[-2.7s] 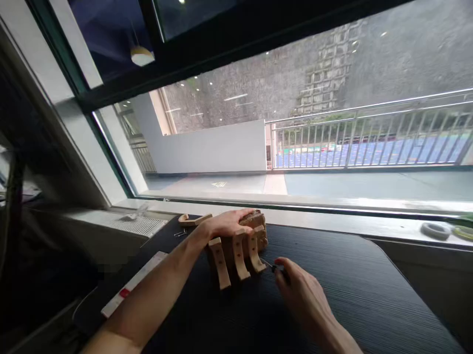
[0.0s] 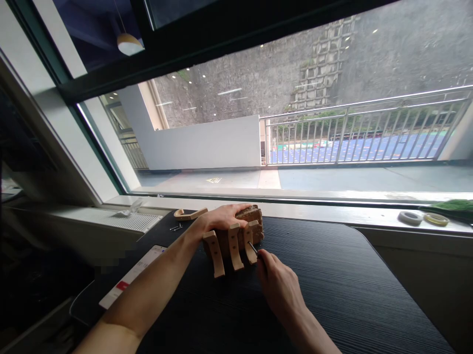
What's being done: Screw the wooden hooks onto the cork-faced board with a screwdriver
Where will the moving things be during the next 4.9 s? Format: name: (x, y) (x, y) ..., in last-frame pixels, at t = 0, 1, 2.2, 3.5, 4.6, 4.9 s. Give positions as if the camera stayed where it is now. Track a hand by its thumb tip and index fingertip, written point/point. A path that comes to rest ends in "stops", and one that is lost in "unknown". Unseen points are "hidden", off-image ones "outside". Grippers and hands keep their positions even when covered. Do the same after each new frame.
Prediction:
black-handled screwdriver: (259, 255) (262, 258) (266, 246) (269, 249) stops
left hand: (248, 227)/(257, 208) (211, 205)/(214, 198) (226, 248)/(231, 234) stops
right hand: (265, 261)/(257, 254) (267, 267)/(261, 250) (272, 254)/(267, 244) (272, 254)/(270, 246) (273, 256)/(265, 246) (269, 253)/(266, 245)

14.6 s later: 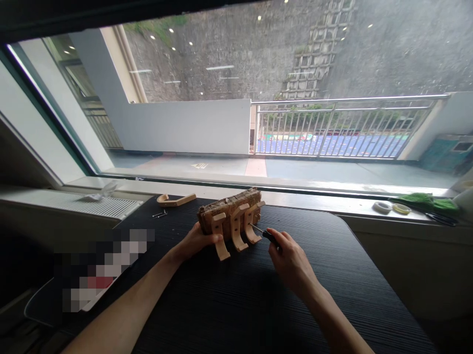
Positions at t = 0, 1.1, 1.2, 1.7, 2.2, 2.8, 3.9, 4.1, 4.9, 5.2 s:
left hand: (222, 237)/(225, 223) (223, 238)/(225, 223) (223, 238)/(225, 223) (223, 238)/(226, 225) (222, 237)/(225, 224) (222, 238)/(225, 223) (222, 239)/(225, 225) (223, 239)/(225, 227) (222, 238)/(221, 226) (226, 232)/(215, 214)
right hand: (273, 242)/(267, 229) (268, 243)/(263, 236) (268, 241)/(265, 236) (271, 243)/(267, 233) (270, 240)/(268, 243) (268, 244)/(266, 241) (268, 241)/(268, 239) (270, 243)/(264, 235) (272, 246)/(269, 235) (270, 243)/(266, 237)

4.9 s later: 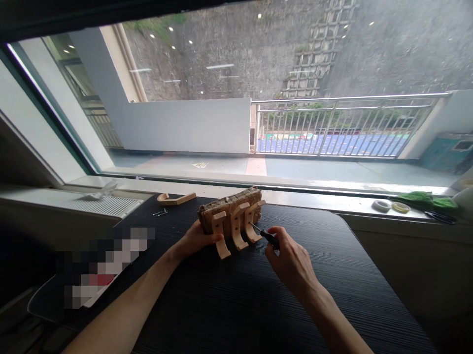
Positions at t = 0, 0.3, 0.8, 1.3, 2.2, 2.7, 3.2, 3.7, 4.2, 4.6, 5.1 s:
left hand: (221, 236)/(221, 224) (226, 230)/(214, 212) (227, 229)/(219, 215) (227, 229)/(220, 216) stops

